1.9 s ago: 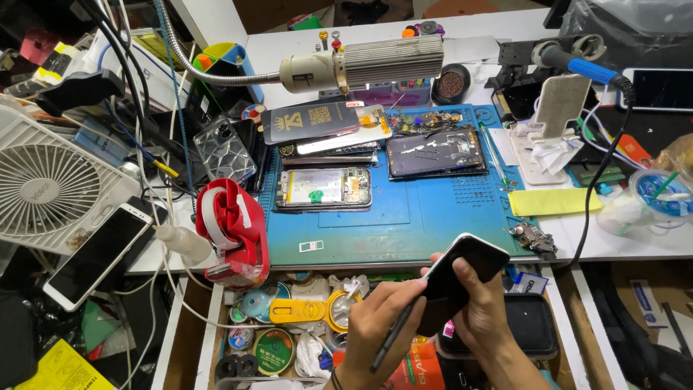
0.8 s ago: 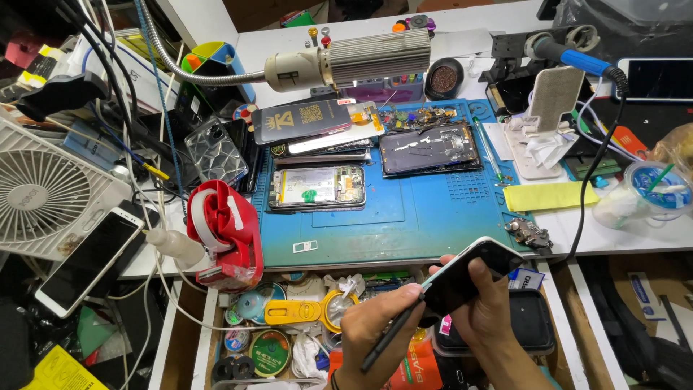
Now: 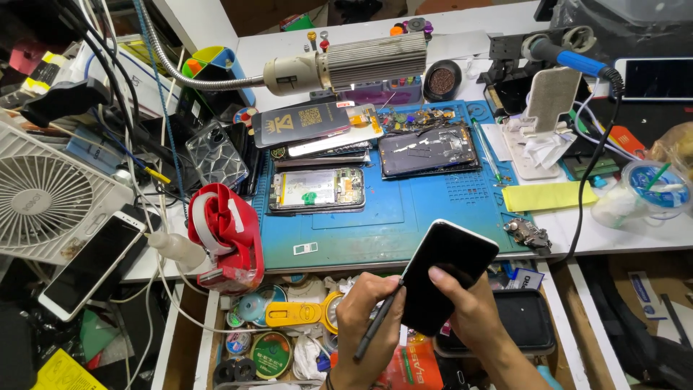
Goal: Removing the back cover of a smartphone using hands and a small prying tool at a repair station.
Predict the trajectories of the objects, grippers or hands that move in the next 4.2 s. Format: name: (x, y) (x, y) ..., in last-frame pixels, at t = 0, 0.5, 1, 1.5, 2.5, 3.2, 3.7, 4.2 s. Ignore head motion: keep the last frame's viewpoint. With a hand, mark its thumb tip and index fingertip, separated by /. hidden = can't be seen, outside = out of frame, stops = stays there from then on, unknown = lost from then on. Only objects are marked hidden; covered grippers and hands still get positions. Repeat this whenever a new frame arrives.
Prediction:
mint-green smartphone: (446, 275) (446, 277) (442, 277) (462, 259) (481, 257) (489, 276) (482, 297) (482, 265)
black-handled prying blade: (377, 323) (380, 323) (358, 296) (366, 341) (378, 338) (392, 343) (386, 336) (395, 352)
left hand: (403, 290)/(400, 287) (403, 288)/(400, 286) (398, 290)/(394, 288) (382, 297)/(380, 273) (411, 308)/(399, 292) (406, 317)/(412, 299) (396, 299)/(400, 294) (411, 324)/(411, 311)
right hand: (432, 271)/(431, 259) (424, 277)/(421, 264) (426, 275)/(429, 258) (471, 245)/(457, 239) (458, 277)/(450, 258) (453, 291)/(453, 274) (440, 294)/(432, 282) (455, 290)/(445, 272)

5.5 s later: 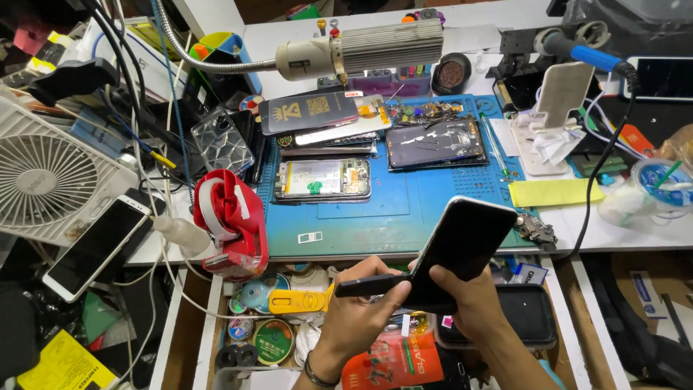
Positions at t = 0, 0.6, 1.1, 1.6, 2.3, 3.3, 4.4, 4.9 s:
mint-green smartphone: (457, 253) (483, 242) (470, 229) (482, 234) (498, 257) (500, 261) (472, 258) (448, 246)
black-handled prying blade: (371, 285) (392, 317) (392, 343) (339, 299) (396, 339) (391, 344) (365, 293) (366, 278)
left hand: (408, 281)/(396, 294) (421, 300)/(411, 304) (419, 300)/(409, 297) (381, 270)/(390, 267) (418, 302)/(421, 289) (423, 309)/(417, 295) (404, 286)/(404, 273) (401, 284)/(398, 284)
right hand: (430, 268)/(428, 254) (483, 246)/(462, 243) (451, 260)/(427, 252) (451, 264)/(443, 247) (449, 286)/(449, 263) (452, 289)/(453, 271) (436, 280)/(442, 255) (426, 274)/(426, 249)

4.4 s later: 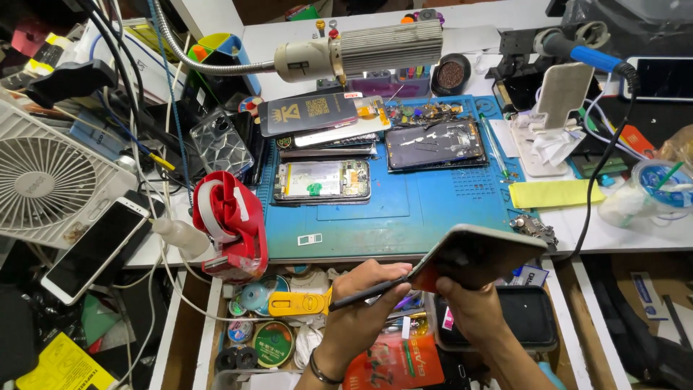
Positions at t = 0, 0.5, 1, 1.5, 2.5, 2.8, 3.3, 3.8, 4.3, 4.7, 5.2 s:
mint-green smartphone: (476, 259) (452, 246) (435, 239) (429, 242) (432, 240) (439, 238) (455, 231) (451, 234) (450, 239) (442, 239) (450, 240)
black-handled prying blade: (368, 292) (369, 278) (377, 256) (382, 244) (431, 262) (446, 267) (462, 250) (446, 263) (442, 265) (439, 260) (441, 270)
left hand: (408, 286)/(408, 273) (405, 285)/(401, 284) (409, 277)/(401, 281) (409, 273)/(406, 297) (424, 293)/(413, 306) (440, 311)/(430, 281) (431, 298)/(441, 288) (425, 300)/(439, 298) (424, 305)/(436, 283) (422, 302)/(441, 286) (426, 311)/(446, 286)
right hand: (439, 281)/(445, 256) (429, 275)/(429, 250) (428, 264)/(427, 242) (427, 259)/(425, 234) (427, 282)/(442, 224) (448, 276)/(435, 224) (461, 258)/(456, 219) (444, 274)/(451, 228) (442, 280)/(454, 221) (439, 270)/(450, 223) (444, 275)/(455, 219)

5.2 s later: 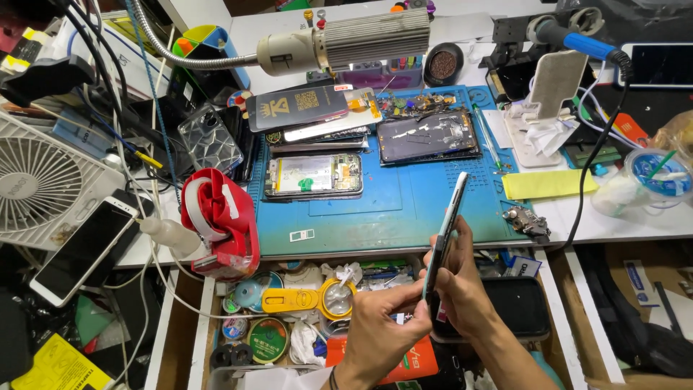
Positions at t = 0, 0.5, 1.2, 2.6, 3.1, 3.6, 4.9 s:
mint-green smartphone: (445, 235) (442, 233) (451, 242) (449, 233) (453, 231) (412, 246) (405, 248)
black-handled prying blade: (435, 266) (429, 263) (451, 239) (343, 231) stops
left hand: (421, 307)/(441, 282) (426, 308)/(434, 280) (421, 305)/(430, 265) (429, 294)/(431, 268) (417, 288)/(423, 262) (400, 279)/(398, 252) (391, 282)/(392, 253)
right hand: (439, 270)/(450, 214) (437, 270)/(445, 216) (459, 260)/(437, 218) (440, 249)/(442, 225) (436, 255)/(449, 220) (400, 289)/(409, 229) (389, 292)/(415, 229)

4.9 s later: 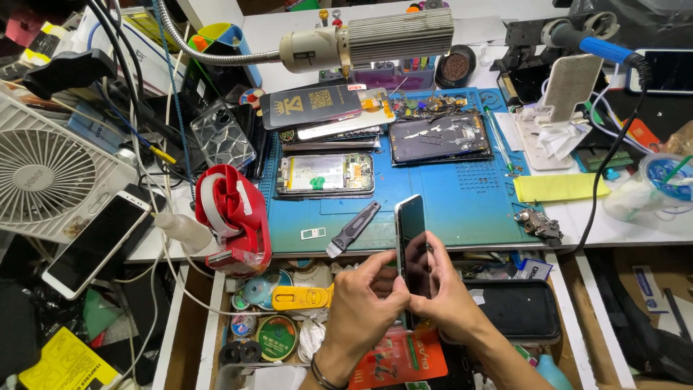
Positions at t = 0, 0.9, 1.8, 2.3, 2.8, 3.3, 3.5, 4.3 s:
mint-green smartphone: (415, 247) (397, 266) (422, 262) (424, 260) (400, 263) (418, 267) (432, 271) (425, 257)
left hand: (402, 280)/(402, 251) (364, 258)/(368, 231) (377, 273)/(386, 259) (377, 269)/(387, 253) (415, 290)/(381, 215) (412, 298)/(402, 234) (396, 291)/(400, 246) (385, 280)/(392, 238)
right hand: (399, 291)/(423, 229) (394, 320)/(406, 239) (429, 301)/(434, 230) (429, 302)/(431, 228) (414, 314)/(395, 243) (419, 310)/(418, 234) (427, 309)/(421, 234) (432, 282)/(427, 228)

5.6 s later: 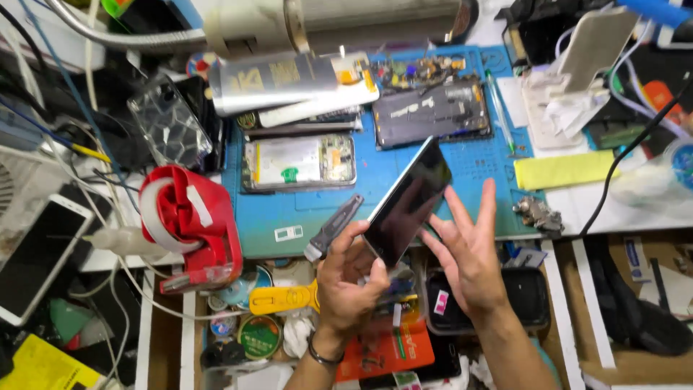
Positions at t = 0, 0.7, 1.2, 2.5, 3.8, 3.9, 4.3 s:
mint-green smartphone: (408, 203) (455, 231) (451, 234) (396, 285) (434, 231) (435, 230) (435, 239)
left hand: (380, 260)/(369, 221) (404, 300)/(424, 293) (401, 304)/(420, 299) (358, 281)/(307, 218) (387, 312)/(416, 290) (391, 309)/(415, 289) (383, 302)/(400, 277)
right hand: (447, 226)/(491, 183) (444, 249)/(463, 201) (434, 256)/(465, 198) (422, 264)/(360, 296) (418, 270)/(448, 192) (419, 266)/(449, 192) (420, 264)/(455, 193)

